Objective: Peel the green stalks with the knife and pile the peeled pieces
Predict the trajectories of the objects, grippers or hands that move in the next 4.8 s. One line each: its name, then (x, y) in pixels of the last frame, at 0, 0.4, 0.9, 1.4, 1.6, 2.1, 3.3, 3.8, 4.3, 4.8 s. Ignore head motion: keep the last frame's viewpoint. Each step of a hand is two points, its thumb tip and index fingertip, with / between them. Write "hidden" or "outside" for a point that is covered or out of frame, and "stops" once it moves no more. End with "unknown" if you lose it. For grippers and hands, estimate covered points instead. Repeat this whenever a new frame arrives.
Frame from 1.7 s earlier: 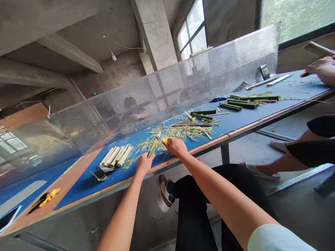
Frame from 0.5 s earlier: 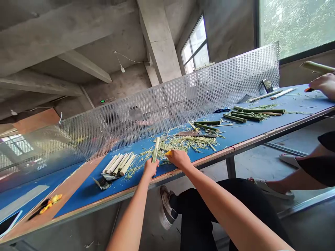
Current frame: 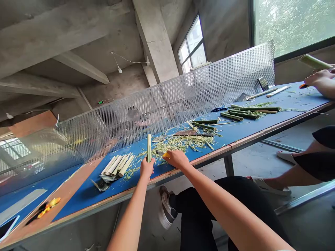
partly peeled green stalk: (149, 149) (145, 148) (155, 156) (153, 154) (156, 151) (158, 151) (158, 154) (153, 165) (149, 167) (146, 163)
yellow utility knife: (165, 155) (166, 153) (166, 154) (164, 158) (164, 159) (166, 160) (167, 159) (169, 153) (164, 152) (158, 165)
left hand: (155, 158)/(153, 160) (153, 159)/(149, 159) (154, 165)/(151, 166) (153, 162)/(154, 170) (159, 160)/(157, 164) (160, 162)/(160, 164) (160, 165)/(157, 170) (157, 172)/(153, 178) (154, 176)/(150, 181) (152, 171)/(149, 179)
right hand: (164, 158)/(168, 155) (165, 154)/(170, 154) (163, 156)/(169, 155) (161, 160)/(168, 160) (161, 161)/(168, 160) (169, 161)/(172, 161) (169, 161)/(171, 161) (171, 155)/(174, 157) (169, 152)/(170, 152) (162, 167)/(165, 166)

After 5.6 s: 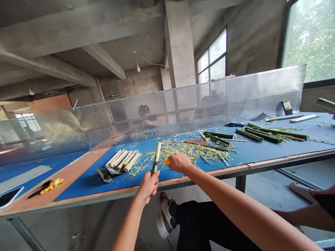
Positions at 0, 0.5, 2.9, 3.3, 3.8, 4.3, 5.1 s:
partly peeled green stalk: (156, 159) (156, 161) (153, 151) (154, 150) (156, 149) (163, 147) (164, 148)
yellow utility knife: (166, 162) (168, 162) (198, 162) (199, 160) (189, 147) (185, 151) (178, 156)
left hand: (162, 170)/(157, 176) (161, 171)/(157, 177) (158, 162)/(156, 166) (159, 162)/(157, 165) (161, 160)/(159, 163) (169, 158)/(166, 160) (169, 158)/(166, 159)
right hand: (170, 160)/(172, 160) (170, 164)/(174, 164) outside (194, 169)/(190, 165) (189, 147)/(188, 149) (184, 155)/(183, 147) (178, 160)/(175, 151)

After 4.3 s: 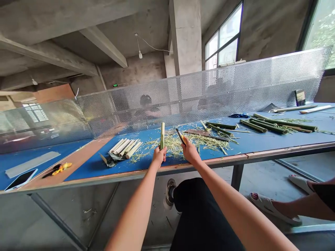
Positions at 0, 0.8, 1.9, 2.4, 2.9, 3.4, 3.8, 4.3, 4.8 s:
partly peeled green stalk: (162, 137) (163, 138) (175, 135) (177, 136) (178, 138) (174, 135) (171, 134) (173, 136) (175, 135)
yellow utility knife: (183, 141) (177, 146) (180, 147) (180, 150) (181, 150) (179, 144) (178, 144) (177, 149) (179, 145)
left hand: (167, 148)/(165, 150) (168, 147)/(165, 149) (176, 148)/(173, 147) (180, 148)/(173, 151) (180, 148)/(174, 151) (177, 142)/(172, 150) (175, 142)/(172, 149) (177, 147)/(172, 150) (178, 144)/(174, 149)
right hand: (182, 145)/(182, 138) (177, 150)/(174, 141) (179, 149)/(181, 149) (181, 150)/(183, 152) (180, 149)/(183, 152) (179, 144)/(181, 148) stops

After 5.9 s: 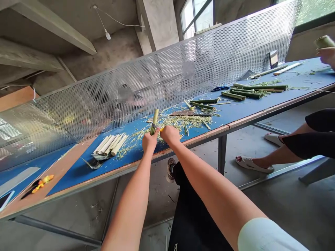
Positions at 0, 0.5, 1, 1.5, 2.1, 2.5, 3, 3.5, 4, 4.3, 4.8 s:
left hand: (159, 128)/(156, 138) (156, 134)/(155, 134) (158, 130)/(155, 135) (160, 131)/(156, 135) (161, 129)/(157, 136) (160, 131)/(157, 136) (160, 131)/(156, 135) (160, 130)/(156, 135) (161, 132)/(157, 136) (157, 135)/(154, 135) (156, 132)/(155, 136)

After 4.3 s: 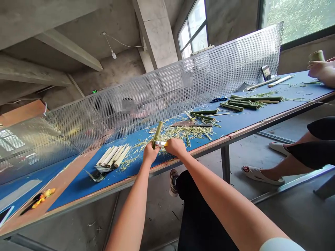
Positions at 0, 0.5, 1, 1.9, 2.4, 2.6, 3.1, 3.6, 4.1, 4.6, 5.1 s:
partly peeled green stalk: (157, 135) (158, 134) (149, 135) (158, 133) (158, 135) (158, 135) (159, 134) (159, 136) (156, 136) (162, 135) (162, 137)
yellow utility knife: (165, 144) (165, 142) (167, 138) (164, 146) (164, 148) (165, 147) (166, 144) (166, 142) (169, 143) (167, 147) (171, 137)
left hand: (160, 145)/(157, 146) (159, 143)/(158, 147) (152, 146)/(151, 145) (161, 147)/(159, 148) (163, 147)/(160, 150) (164, 145)/(160, 149) (163, 143)/(161, 149) (165, 144)/(161, 149) (159, 147)/(159, 149) (162, 148)/(161, 150) (162, 148)/(161, 152)
right hand: (165, 146)/(169, 147) (166, 144)/(168, 145) (167, 140)/(169, 142) (164, 148)/(168, 148) (164, 148)/(169, 149) (164, 147)/(169, 148) (166, 144)/(170, 145) (167, 141)/(170, 141) (171, 144)/(173, 145) (169, 147)/(172, 146) (171, 140)/(174, 140)

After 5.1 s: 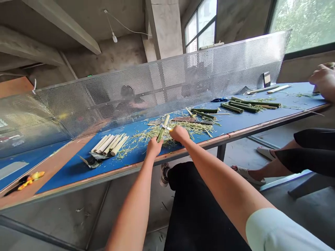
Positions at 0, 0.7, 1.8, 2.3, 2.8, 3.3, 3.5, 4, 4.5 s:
yellow utility knife: (171, 130) (169, 132) (170, 138) (174, 125) (167, 138) (167, 140) (167, 138) (168, 140) (168, 135)
right hand: (171, 133)/(173, 133) (171, 135)/(174, 136) (169, 140)/(173, 139) (173, 127)/(176, 131) (167, 140)/(171, 141) (167, 140)/(170, 140) (168, 138)/(171, 138) (168, 141)/(171, 141) (168, 139)/(172, 140)

